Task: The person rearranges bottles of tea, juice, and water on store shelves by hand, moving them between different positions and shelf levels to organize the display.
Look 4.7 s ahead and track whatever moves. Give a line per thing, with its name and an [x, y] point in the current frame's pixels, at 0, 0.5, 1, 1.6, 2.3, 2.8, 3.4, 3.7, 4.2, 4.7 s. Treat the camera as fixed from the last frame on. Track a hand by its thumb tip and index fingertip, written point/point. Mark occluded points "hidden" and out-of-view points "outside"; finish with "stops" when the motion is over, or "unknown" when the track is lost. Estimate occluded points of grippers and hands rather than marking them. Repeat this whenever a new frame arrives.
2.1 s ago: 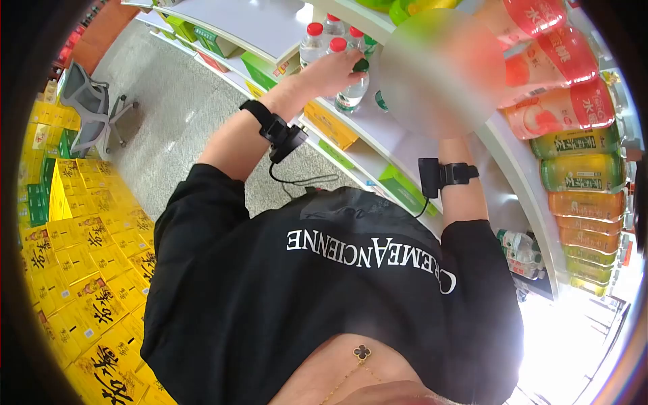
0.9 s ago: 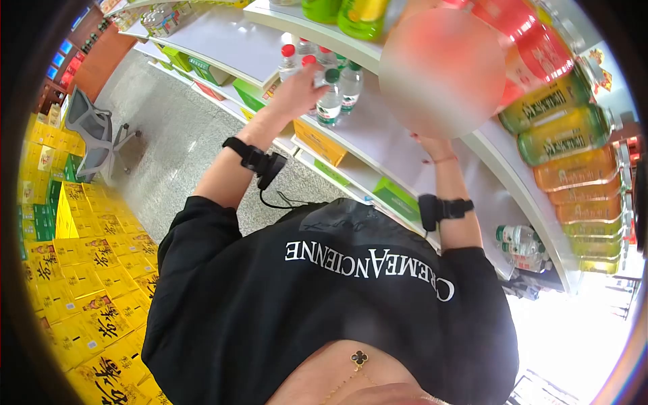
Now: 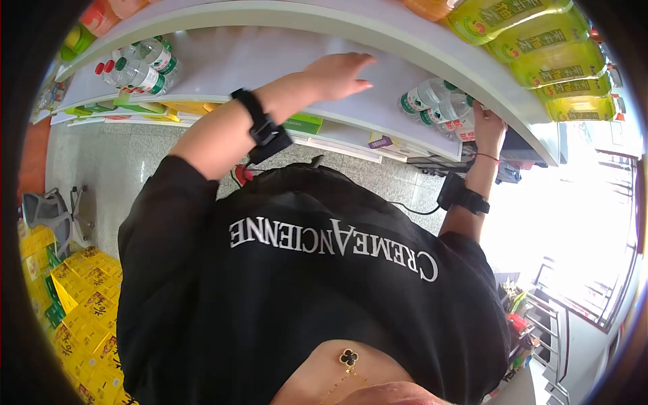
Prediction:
green-capped water bottle: [423, 96] [356, 75] [271, 62] [152, 46] [151, 47] [151, 46] [163, 61] [165, 71] stops
green-capped water bottle: [448, 108] [434, 108] [353, 74] [212, 51] [218, 51] [217, 51] [217, 51] [187, 53] [171, 54] [172, 52]
left hand: [367, 86]/[370, 62] [454, 93]/[455, 79] [275, 53]/[270, 30] [147, 28]/[150, 21] [144, 32]/[148, 24] [145, 31]/[149, 23] [146, 50]/[148, 37] [145, 65]/[146, 51] [143, 65]/[142, 51] [140, 70]/[133, 51]
right hand: [474, 104]/[483, 105] [452, 97]/[464, 88] [374, 48]/[389, 31] [221, 33]/[232, 31] [221, 34]/[232, 31] [215, 33]/[227, 31] [203, 32]/[216, 26] [168, 36]/[177, 27] [137, 43]/[145, 37] [309, 55]/[324, 59]

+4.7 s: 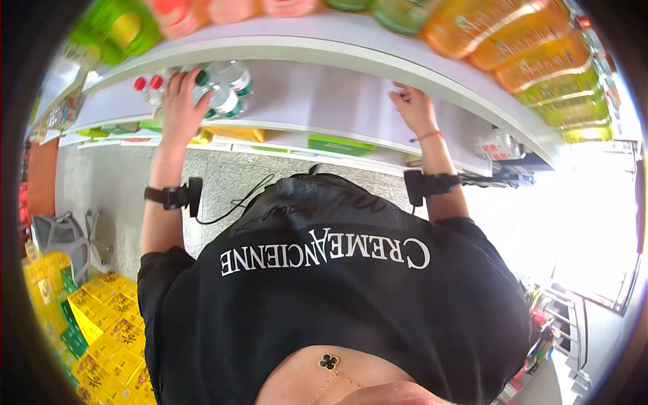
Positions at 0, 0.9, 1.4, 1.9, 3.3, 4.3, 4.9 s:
white-capped clear bottle with red print: [496, 145] [493, 142] [487, 140] [333, 86] [245, 95] stops
white-capped clear bottle with red print: hidden [503, 155] [503, 155] [503, 155] [495, 154] [491, 141] [292, 79]
left hand: [210, 91]/[201, 68] [210, 92]/[194, 66] [218, 90]/[200, 62] [238, 112]/[233, 98] [255, 130]/[237, 121] [263, 116]/[245, 114] [248, 136]/[233, 118]
right hand: [389, 95]/[398, 98] [513, 136]/[521, 133] [504, 126]/[513, 121] [340, 72]/[347, 60] [498, 125]/[505, 126] [503, 124]/[510, 119] [297, 66]/[307, 50]

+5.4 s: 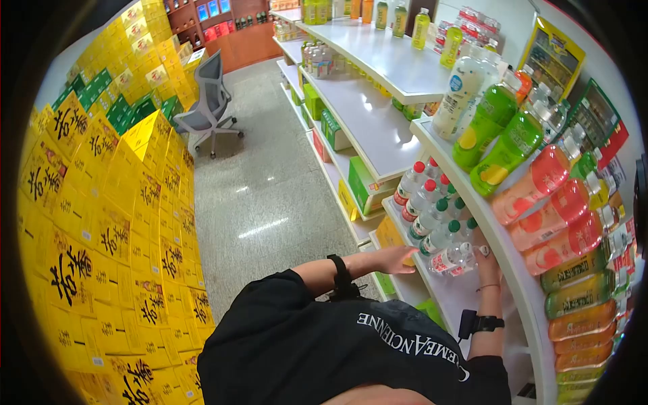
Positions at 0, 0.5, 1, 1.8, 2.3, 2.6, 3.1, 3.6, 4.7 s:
white-capped clear bottle with red print: [467, 261] [469, 267] [469, 269] [469, 260] [467, 261] [465, 259] [465, 253] [465, 251] [470, 245]
left hand: [412, 272]/[418, 248] [422, 284]/[425, 257] [407, 328]/[410, 302] [371, 264]/[372, 240] [381, 259]/[383, 235] unknown
right hand: [475, 249]/[490, 240] [477, 266]/[492, 252] [462, 316]/[474, 305] [452, 269]/[471, 256] [455, 267]/[470, 256] [455, 261]/[468, 249] [455, 262]/[463, 250] [453, 260]/[465, 249] [550, 178]/[563, 151]

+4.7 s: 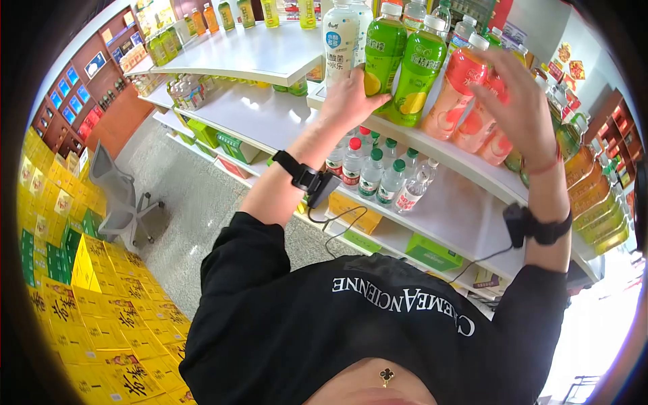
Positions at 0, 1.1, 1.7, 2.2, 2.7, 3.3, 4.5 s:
green lemon drink bottle: [383, 56] [388, 45] [394, 19] stops
green lemon drink bottle: [419, 74] [417, 73] [409, 67] [378, 57] [379, 54] [375, 52] [373, 53]
pink peach drink bottle: [454, 91] [454, 91] [454, 91] [454, 91] [454, 91] [454, 91] [414, 57]
left hand: [388, 97]/[364, 72] [389, 87]/[362, 54] [384, 106]/[368, 79] [386, 102]/[361, 85] [380, 97]/[357, 72] [378, 93]/[353, 64] [421, 97]/[396, 67]
right hand: [478, 83]/[479, 52] [434, 52]/[419, 18] [420, 49]/[405, 12] [387, 32]/outside [381, 9]/[379, 3] [408, 6]/outside [502, 67]/[504, 52]

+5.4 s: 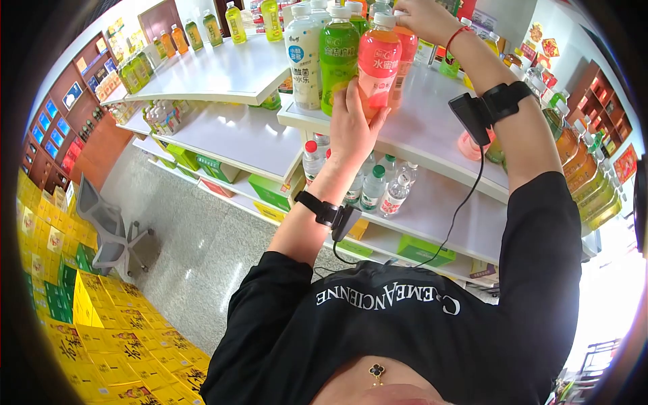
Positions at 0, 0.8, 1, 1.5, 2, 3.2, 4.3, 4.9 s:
pink peach drink bottle: [378, 67] [377, 71] [378, 71] [377, 70] [378, 69] [376, 81] stops
pink peach drink bottle: [471, 144] [471, 144] [494, 118] [421, 52] hidden [427, 76] hidden hidden
green-labeled jasmine tea bottle: [515, 134] [515, 134] [515, 134] [515, 134] hidden [517, 121] [420, 86] [419, 82]
green-labeled jasmine tea bottle: hidden [533, 147] [533, 147] [533, 147] [533, 147] [533, 147] [540, 150] [476, 93]
left hand: [387, 110]/[356, 79] [387, 113]/[355, 85] [386, 114]/[355, 84] [387, 112]/[356, 83] [387, 113]/[357, 82] [521, 139]/[509, 107] [432, 105]/[400, 79] [429, 116]/[408, 88]
right hand: [396, 22]/[403, 20] [503, 73]/[505, 60] [505, 73]/[510, 66] [427, 16]/[426, 14] [383, 10]/[380, 8] [558, 114]/[560, 100] [558, 113]/[561, 101] [493, 51]/[495, 43]

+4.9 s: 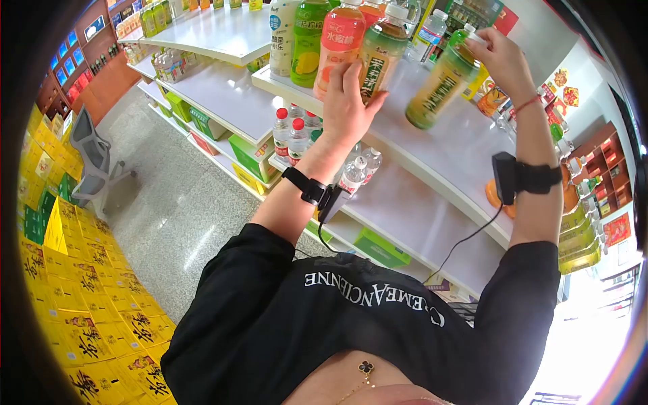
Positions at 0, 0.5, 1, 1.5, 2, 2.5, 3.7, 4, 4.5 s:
green-labeled jasmine tea bottle: [379, 61] [378, 62] [372, 78] [371, 69] stops
green-labeled jasmine tea bottle: [443, 84] [426, 58] [407, 34] stops
orange tea bottle: [495, 192] [495, 192] [495, 192] [495, 192] [531, 168] [431, 91] [415, 84] stops
orange tea bottle: [535, 197] [535, 197] [535, 197] [535, 197] [535, 197] [540, 193] [444, 62] [440, 61] [438, 84]
left hand: [385, 96]/[360, 62] [380, 106]/[353, 66] [377, 107]/[358, 72] [517, 197]/[521, 158] [529, 190]/[521, 158] [444, 111]/[420, 82] [411, 130]/[392, 93] [412, 130]/[391, 94] [414, 130]/[397, 94]
right hand: [468, 42]/[478, 39] [404, 14]/[413, 20] [463, 61]/[467, 46] [582, 173]/[587, 160] [570, 174]/[575, 157] [571, 168]/[576, 153] [449, 32]/[454, 24] [444, 31]/[445, 26] [574, 169]/[581, 156]

